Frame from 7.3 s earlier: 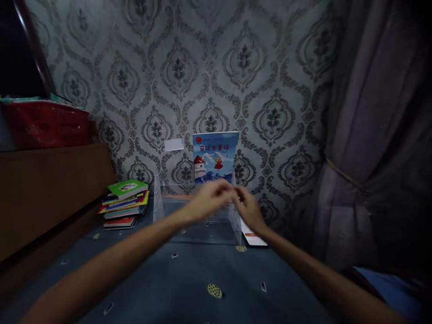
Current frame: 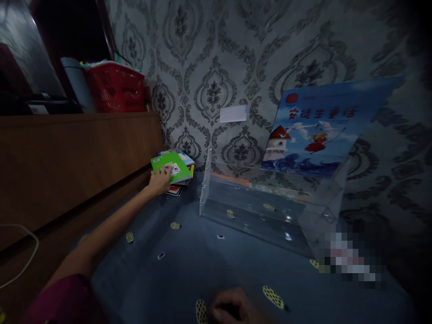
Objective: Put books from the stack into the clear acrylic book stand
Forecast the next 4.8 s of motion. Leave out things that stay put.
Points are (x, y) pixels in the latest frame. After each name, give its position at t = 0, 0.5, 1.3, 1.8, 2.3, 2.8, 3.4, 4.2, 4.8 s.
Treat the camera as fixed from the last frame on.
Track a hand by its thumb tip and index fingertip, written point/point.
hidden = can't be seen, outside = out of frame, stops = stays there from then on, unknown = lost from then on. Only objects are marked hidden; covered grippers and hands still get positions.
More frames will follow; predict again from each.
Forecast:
green paperback book: (171, 168) (168, 174) (156, 197) (160, 222) (166, 248) (173, 259) (235, 307) stops
left hand: (168, 184)/(171, 167) (163, 196)/(168, 177) (148, 226)/(154, 201) (147, 246)/(162, 229) (159, 265)/(165, 234) (167, 243)/(166, 226) (227, 272)/(227, 248) (248, 265)/(253, 253) (284, 289)/(286, 285)

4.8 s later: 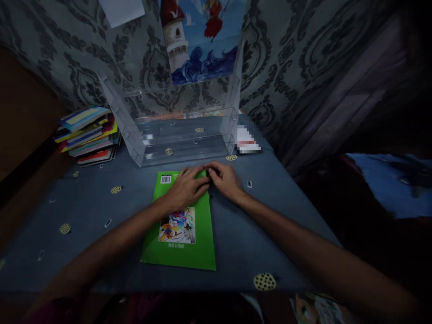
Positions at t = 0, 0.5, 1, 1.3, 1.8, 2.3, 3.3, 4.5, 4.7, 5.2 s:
green paperback book: (180, 216) (162, 217) (151, 205) (147, 203) (146, 204) (146, 204) (146, 202) (164, 200) stops
left hand: (208, 186)/(211, 181) (194, 200)/(204, 189) (183, 215)/(194, 193) (181, 215)/(185, 199) (185, 213)/(184, 201) (181, 211)/(185, 201) (142, 199)/(142, 187) (148, 222)/(139, 224) (151, 222)/(146, 219) (182, 235)/(181, 219)
right hand: (208, 170)/(199, 168) (203, 176)/(196, 174) (199, 185)/(189, 184) (195, 190)/(185, 187) (193, 195)/(181, 192) (194, 198)/(182, 196) (190, 220)/(185, 217) (182, 170)/(179, 164) (181, 170)/(180, 163) (188, 212)/(176, 209)

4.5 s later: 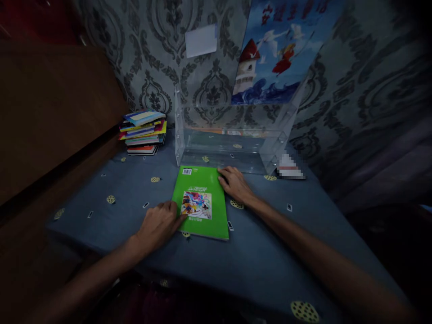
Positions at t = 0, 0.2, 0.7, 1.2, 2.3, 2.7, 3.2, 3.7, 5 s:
left hand: (183, 214)/(173, 214) (187, 215)/(181, 211) (216, 236)/(215, 221) stops
right hand: (219, 177)/(215, 172) (219, 177)/(216, 171) (227, 215)/(214, 210) (231, 223)/(220, 219) (229, 235)/(222, 228) unknown

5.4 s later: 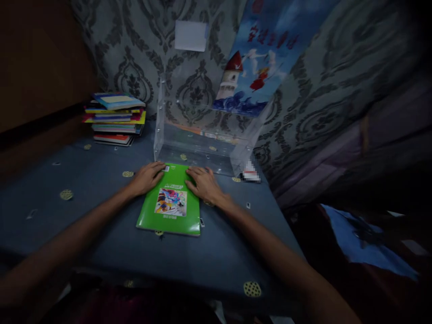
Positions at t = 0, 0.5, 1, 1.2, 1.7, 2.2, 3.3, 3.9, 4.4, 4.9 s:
green paperback book: (172, 196) (170, 196) (170, 194) (171, 193) (176, 195) (183, 195) (195, 195) (195, 196) (196, 197) (192, 192)
left hand: (163, 172)/(167, 167) (159, 171)/(167, 166) (159, 171)/(167, 166) (159, 171)/(166, 167) (175, 171)/(178, 169) (190, 170)/(201, 169) (200, 225)/(205, 209) (196, 231)/(203, 221) (196, 228)/(200, 222) (193, 219)/(196, 210)
right hand: (184, 182)/(183, 173) (149, 212)/(139, 206) (156, 231)/(141, 227) (166, 233)/(155, 223) (182, 238)/(179, 207) (184, 238)/(180, 205) (213, 199)/(206, 200) (207, 212)/(199, 210) (205, 216)/(198, 214) (194, 231)/(193, 206)

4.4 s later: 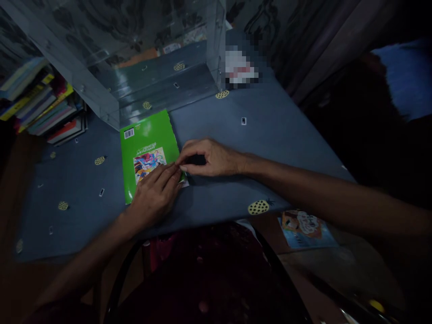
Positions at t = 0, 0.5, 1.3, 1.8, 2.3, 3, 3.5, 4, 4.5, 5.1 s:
green paperback book: (151, 156) (149, 155) (140, 173) (139, 168) (139, 168) (139, 169) (140, 174) (170, 176) stops
left hand: (180, 182)/(185, 173) (172, 176)/(174, 165) (163, 161)/(164, 147) (181, 169)/(176, 153) (180, 167)/(176, 154) (180, 167)/(176, 154) (138, 159)/(134, 148) (144, 166)/(140, 159) (149, 150)/(144, 139) (148, 152)/(148, 137)
right hand: (182, 168)/(176, 168) (181, 185)/(169, 162) (161, 233)/(152, 225) (188, 130)/(181, 133) (188, 137)/(179, 138) (187, 144)/(178, 144) (188, 166)/(186, 172) (181, 147)/(177, 134) (177, 144)/(173, 126) (174, 152)/(174, 129)

